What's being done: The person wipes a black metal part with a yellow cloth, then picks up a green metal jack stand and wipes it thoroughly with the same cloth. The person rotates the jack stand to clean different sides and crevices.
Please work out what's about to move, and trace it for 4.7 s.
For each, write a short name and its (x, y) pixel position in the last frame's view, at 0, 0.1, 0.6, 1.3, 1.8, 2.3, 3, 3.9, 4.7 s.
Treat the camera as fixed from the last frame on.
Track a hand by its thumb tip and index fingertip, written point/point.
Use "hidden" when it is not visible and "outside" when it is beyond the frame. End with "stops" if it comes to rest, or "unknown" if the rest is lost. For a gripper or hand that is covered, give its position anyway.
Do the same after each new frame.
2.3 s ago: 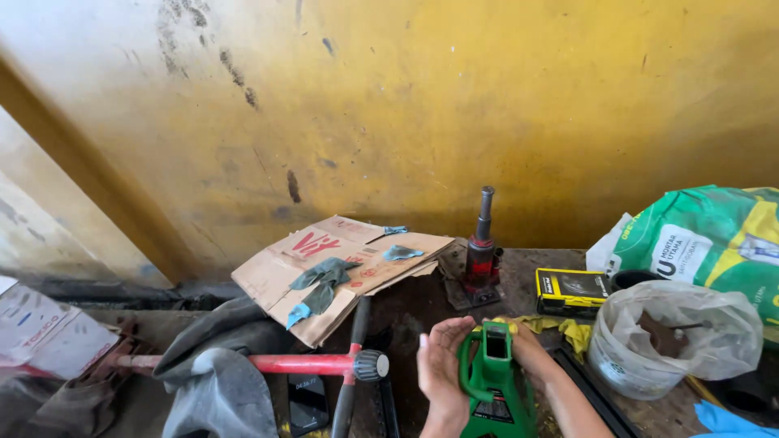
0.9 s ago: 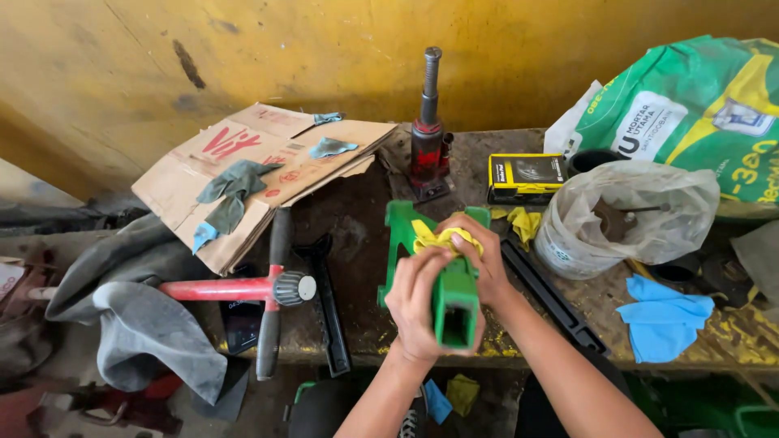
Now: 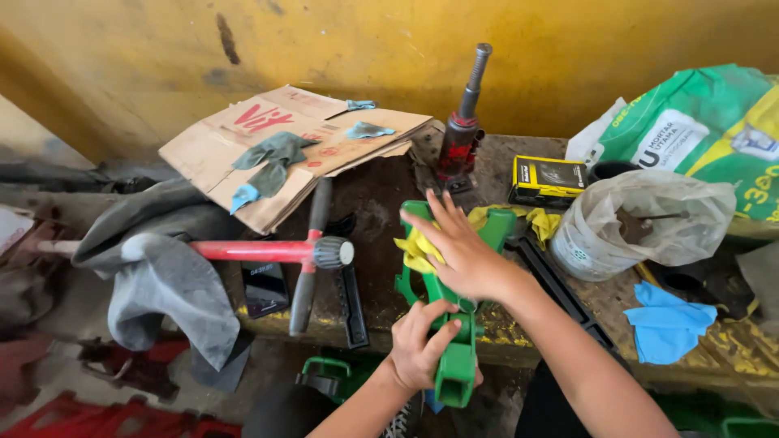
green metal jack stand: (455, 302) (456, 295) (452, 293) (450, 285) (463, 294) (466, 290) (475, 296) (469, 282) (470, 289)
yellow wiping cloth: (420, 247) (409, 235) (423, 251) (466, 236) (473, 231) (505, 220) (520, 212) (503, 209) (487, 271)
left hand: (486, 370)/(456, 321) (487, 371)/(458, 318) (475, 345)/(461, 307) (479, 352)/(460, 284) (467, 353)/(465, 282) (447, 366)/(456, 276) (436, 368)/(468, 308) (483, 373)/(455, 302) (495, 377)/(459, 305)
right hand: (429, 255)/(402, 215) (416, 237)/(392, 197) (411, 267)/(419, 253) (455, 241)/(454, 225) (466, 233)/(468, 227) (499, 219)/(515, 194) (522, 202)/(504, 211) (497, 207)/(509, 212) (500, 305)/(488, 271)

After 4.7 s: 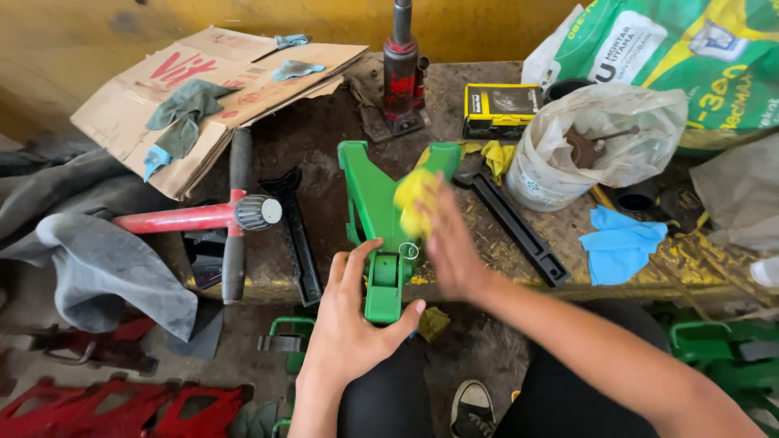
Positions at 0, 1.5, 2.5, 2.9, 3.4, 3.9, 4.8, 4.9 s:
green metal jack stand: (387, 221) (395, 221) (393, 235) (395, 234) (391, 236) (393, 251) stops
yellow wiping cloth: (415, 201) (428, 253) (386, 196) (335, 158) (341, 160) (348, 236) (365, 246) (362, 243)
left hand: (417, 306)/(377, 240) (429, 304)/(379, 239) (429, 308)/(374, 240) (432, 309)/(378, 242) (430, 310)/(373, 242) (437, 312)/(350, 240) (370, 262)/(360, 247) (365, 255)/(363, 256)
right hand: (431, 235)/(416, 200) (418, 296)/(418, 259) (424, 192)/(376, 185) (341, 186)/(325, 150) (335, 205)/(346, 201) (324, 220)/(348, 227) (346, 205)/(342, 216) (343, 206)/(343, 216)

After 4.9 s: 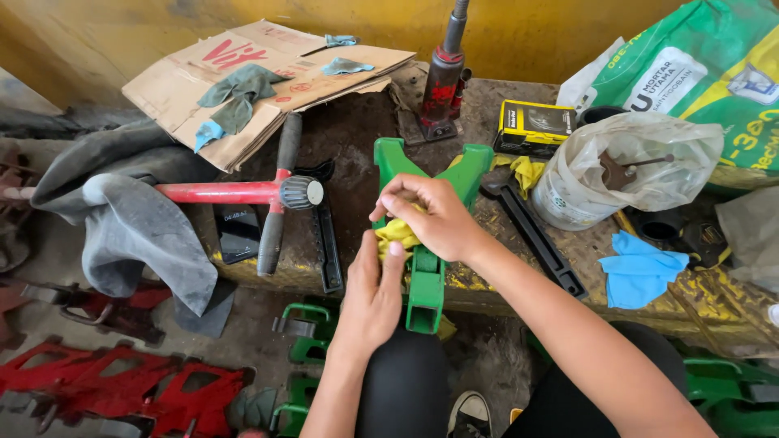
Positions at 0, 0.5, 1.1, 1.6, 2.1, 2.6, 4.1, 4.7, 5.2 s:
green metal jack stand: (427, 249) (427, 246) (429, 250) (431, 253) (429, 250) (429, 249) (443, 193) (435, 212) (430, 203)
yellow wiping cloth: (397, 235) (394, 232) (390, 235) (403, 233) (398, 245) (396, 238) (410, 200) (391, 176) hidden
left hand: (400, 245)/(395, 248) (378, 257)/(385, 228) (384, 244)/(390, 244) (398, 254)/(403, 242) (378, 250)/(392, 248) (385, 248)/(392, 234) (397, 175)/(410, 184) (408, 179)/(400, 175) (409, 187)/(407, 198)
right hand: (385, 198)/(382, 208) (389, 195)/(384, 207) (381, 204)/(376, 217) (386, 197)/(379, 211) (388, 191)/(377, 203) (389, 191)/(380, 196) (428, 166)/(425, 165) (425, 192)/(422, 178) outside

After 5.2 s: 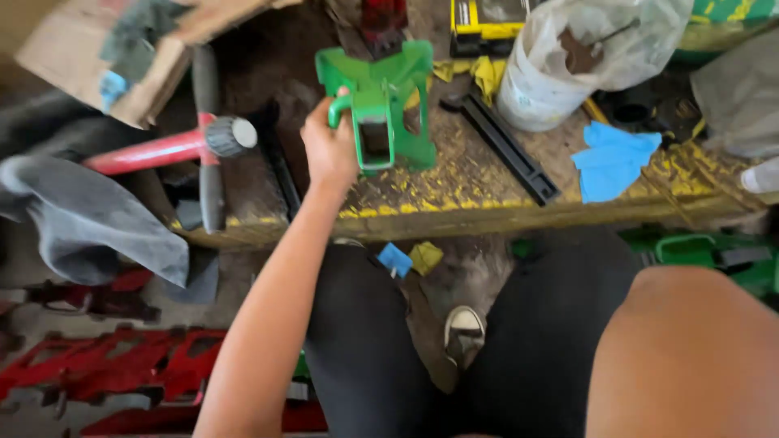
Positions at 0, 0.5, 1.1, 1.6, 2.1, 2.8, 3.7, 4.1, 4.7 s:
green metal jack stand: (377, 109) (367, 118) (371, 101) (375, 109) (396, 123) (366, 85) (366, 103) (370, 104) (379, 91)
yellow wiping cloth: hidden hidden hidden (335, 110) (363, 135) (310, 126) (321, 63) (359, 73) (343, 87)
left hand: (348, 94)/(351, 110) (340, 111)/(339, 121) (350, 98)/(351, 107) (343, 112)/(340, 119) (376, 130)/(370, 145) (309, 128)/(308, 114) (320, 64)/(317, 40) (361, 67)/(359, 43) (332, 69)/(347, 32)

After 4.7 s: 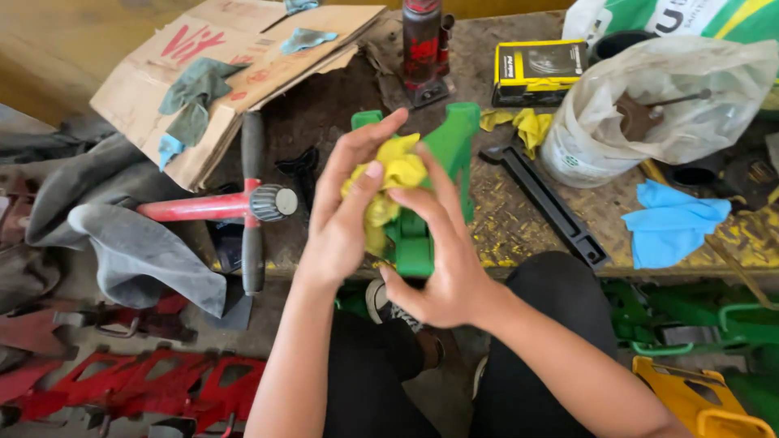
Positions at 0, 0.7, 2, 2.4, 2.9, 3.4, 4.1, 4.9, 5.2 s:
green metal jack stand: (424, 195) (408, 179) (404, 198) (405, 202) (398, 206) (406, 195) (404, 195) (410, 190) (416, 189)
yellow wiping cloth: (387, 180) (400, 203) (377, 193) (375, 162) (382, 178) (444, 110) (463, 122) (455, 238) (473, 196)
left hand: (378, 166)/(394, 126) (348, 220)/(377, 188) (433, 237)/(374, 204) (422, 230)/(363, 203) (416, 233)/(353, 188) (429, 245)/(390, 197) (423, 237)/(383, 193) (433, 235)/(394, 195) (435, 235)/(391, 195)
right hand: (387, 266)/(399, 194) (390, 223)/(395, 196) (405, 222)/(373, 199) (373, 183)/(366, 168) (372, 181)/(364, 177) (453, 127)/(448, 123) (469, 144)/(469, 122) (428, 265)/(436, 212) (466, 211)/(485, 183)

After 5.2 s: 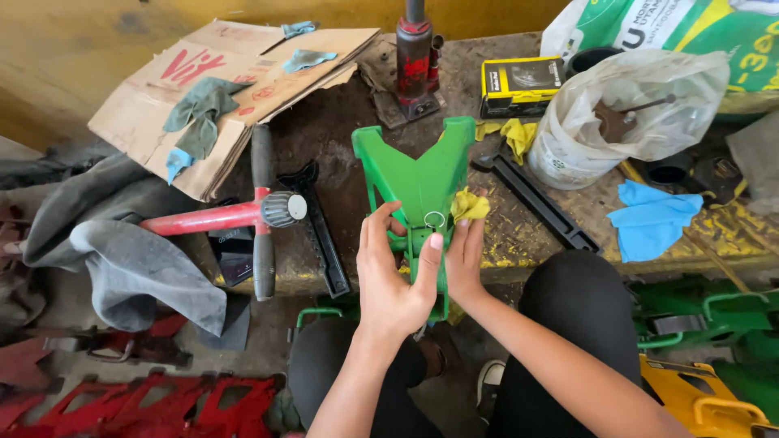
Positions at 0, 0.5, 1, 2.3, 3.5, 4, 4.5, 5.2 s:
green metal jack stand: (420, 197) (415, 202) (414, 193) (413, 179) (420, 168) (421, 172) (423, 174) (428, 168)
yellow wiping cloth: (469, 206) (477, 189) (462, 165) (443, 174) (445, 191) hidden hidden (408, 228)
left hand: (440, 238)/(397, 204) (441, 243)/(400, 206) (443, 238)/(404, 201) (417, 165)/(412, 159) (417, 127)/(408, 134) (417, 131)/(408, 135) (420, 137)/(410, 139) (416, 132)/(409, 135)
right hand: (463, 220)/(479, 193) (471, 200)/(474, 181) (458, 191)/(459, 150) (447, 209)/(455, 173) (425, 226)/(429, 217) (406, 248)/(397, 239) (404, 253)/(395, 242) (415, 247)/(417, 241)

